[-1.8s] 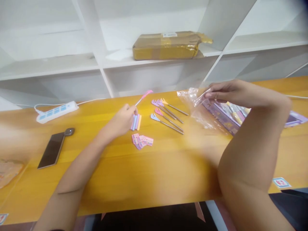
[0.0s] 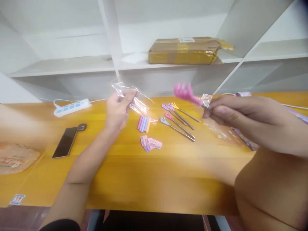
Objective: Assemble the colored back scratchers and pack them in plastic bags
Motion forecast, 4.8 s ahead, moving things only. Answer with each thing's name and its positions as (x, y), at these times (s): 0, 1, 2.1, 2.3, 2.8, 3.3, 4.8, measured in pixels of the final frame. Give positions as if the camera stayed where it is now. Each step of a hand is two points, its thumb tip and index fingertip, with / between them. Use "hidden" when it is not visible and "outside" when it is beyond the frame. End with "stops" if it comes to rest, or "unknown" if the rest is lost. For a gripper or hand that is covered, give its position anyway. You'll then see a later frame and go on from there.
pink telescopic back scratcher: hidden (177, 117) (160, 108) (162, 106) (152, 111) (146, 105) (132, 101)
clear plastic bag: (132, 99) (128, 97) (129, 99) (127, 97) (113, 100) (123, 100) (130, 101)
left hand: (136, 89)/(133, 94) (127, 85)/(128, 93) (154, 103)/(148, 103) (150, 102)/(144, 102) (164, 121)/(159, 120) (158, 111)/(154, 109) (158, 112)/(153, 113)

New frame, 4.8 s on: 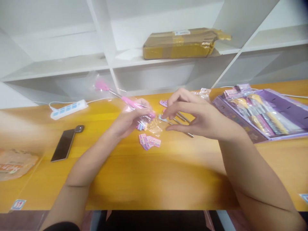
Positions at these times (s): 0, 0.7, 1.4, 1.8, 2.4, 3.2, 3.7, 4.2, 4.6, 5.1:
pink telescopic back scratcher: (125, 100) (136, 105) (139, 111) (139, 136) (146, 138) (149, 137) (149, 138) (154, 160) (159, 181) (162, 186)
clear plastic bag: (124, 100) (133, 103) (136, 109) (136, 133) (143, 134) (146, 132) (145, 133) (152, 157) (159, 182) (162, 187)
pink paper label: (155, 142) (155, 142) (155, 142) (155, 142) (155, 142) hidden hidden (155, 141) (160, 141) (162, 136)
left hand: (153, 110)/(148, 112) (163, 118)/(154, 115) (168, 131)/(161, 127) (162, 156)/(158, 153) (165, 162)/(161, 158) (161, 161)/(166, 147) (156, 153)/(161, 146) unknown
right hand: (168, 131)/(163, 120) (164, 124)/(167, 124) (158, 122)/(167, 121) (158, 148)/(159, 145) (161, 156)/(162, 163) (159, 155)/(155, 164) (159, 154)/(160, 162) (157, 148)/(158, 146) (158, 144)/(163, 140) (164, 139)/(165, 138)

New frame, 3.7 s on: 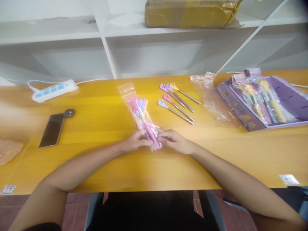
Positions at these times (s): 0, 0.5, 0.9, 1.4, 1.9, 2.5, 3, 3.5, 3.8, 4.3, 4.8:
pink telescopic back scratcher: (146, 124) (151, 147) (155, 166) (158, 171) stops
clear plastic bag: (143, 119) (150, 144) (156, 168) (158, 173) stops
pink paper label: hidden (152, 128) (157, 128) (161, 122) (158, 122) (162, 120) (159, 121) (157, 124) (155, 127) (154, 132) (154, 134)
right hand: (157, 141)/(157, 149) (154, 135)/(155, 133) (156, 130)/(161, 127) (163, 126)/(164, 125) (162, 126)/(160, 124) (166, 122)/(167, 119) (165, 122)/(166, 120) (162, 125)/(162, 123) (162, 127)/(158, 125) (162, 130)/(156, 129) (158, 130)/(159, 118)

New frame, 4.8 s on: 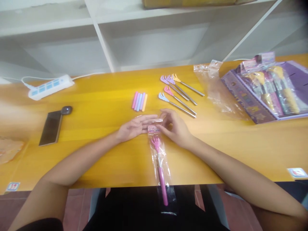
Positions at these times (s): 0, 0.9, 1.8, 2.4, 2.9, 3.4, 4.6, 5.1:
pink telescopic back scratcher: (160, 169) (151, 168) (150, 173) (150, 175) (147, 174) (156, 141) (284, 90) (277, 89)
clear plastic bag: (160, 167) (151, 167) (150, 170) (150, 172) (148, 170) (155, 139) (283, 85) (276, 86)
pink paper label: (154, 130) (153, 125) (154, 131) (153, 134) (149, 132) (134, 109) (271, 55) (268, 56)
left hand: (143, 125)/(158, 116) (153, 131)/(157, 127) (154, 134)/(152, 132) (153, 140)/(153, 136) (152, 146)/(151, 139) (144, 116)/(141, 112) (148, 121)/(145, 126) (149, 123)/(146, 127)
right hand: (159, 125)/(160, 113) (159, 127)/(156, 126) (155, 134)/(155, 127) (157, 141)/(152, 130) (159, 161)/(159, 157) (154, 147)/(154, 139) (276, 86)/(281, 89) (272, 90)/(276, 88)

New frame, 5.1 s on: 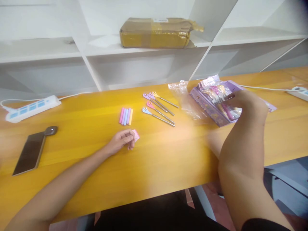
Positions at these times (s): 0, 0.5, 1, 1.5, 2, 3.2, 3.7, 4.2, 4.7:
pink handle grip: (121, 116) (121, 116) (121, 116) (117, 116) (120, 119) (125, 125) (124, 118) (134, 131) (134, 130)
metal rod with pink claw: (159, 112) (159, 112) (159, 112) (159, 112) (160, 111) (158, 110) (163, 106) (162, 120) (161, 122)
left hand: (134, 136)/(133, 141) (133, 136)/(132, 141) (120, 122)/(124, 117) (117, 120)/(117, 117) (122, 124)/(118, 117) (125, 127)/(124, 128) (121, 120)/(124, 120) (129, 130)/(130, 133) (128, 129)/(129, 132)
right hand: (223, 103)/(225, 101) (237, 91)/(241, 85) (166, 114)/(166, 114) (167, 117)/(168, 117) (168, 117)/(167, 115) (165, 120)/(163, 116) (163, 118)/(167, 116) (161, 118)/(158, 121) (161, 119)/(158, 122)

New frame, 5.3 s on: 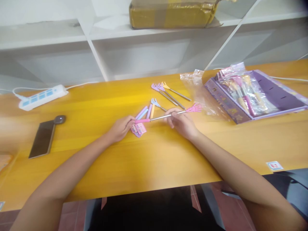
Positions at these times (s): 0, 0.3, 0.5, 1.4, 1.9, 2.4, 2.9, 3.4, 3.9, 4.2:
metal rod with pink claw: (174, 114) (174, 114) (174, 114) (175, 115) (174, 116) (176, 113) (172, 111) (170, 117) (168, 119) (167, 119)
right hand: (171, 113)/(166, 115) (172, 113)/(165, 114) (172, 113)/(165, 115) (170, 115)/(163, 117) (169, 116)/(161, 119) (179, 108)/(171, 110) (191, 106)/(189, 109) (185, 115)/(184, 116) (183, 117)/(180, 118) (180, 118)/(180, 119)

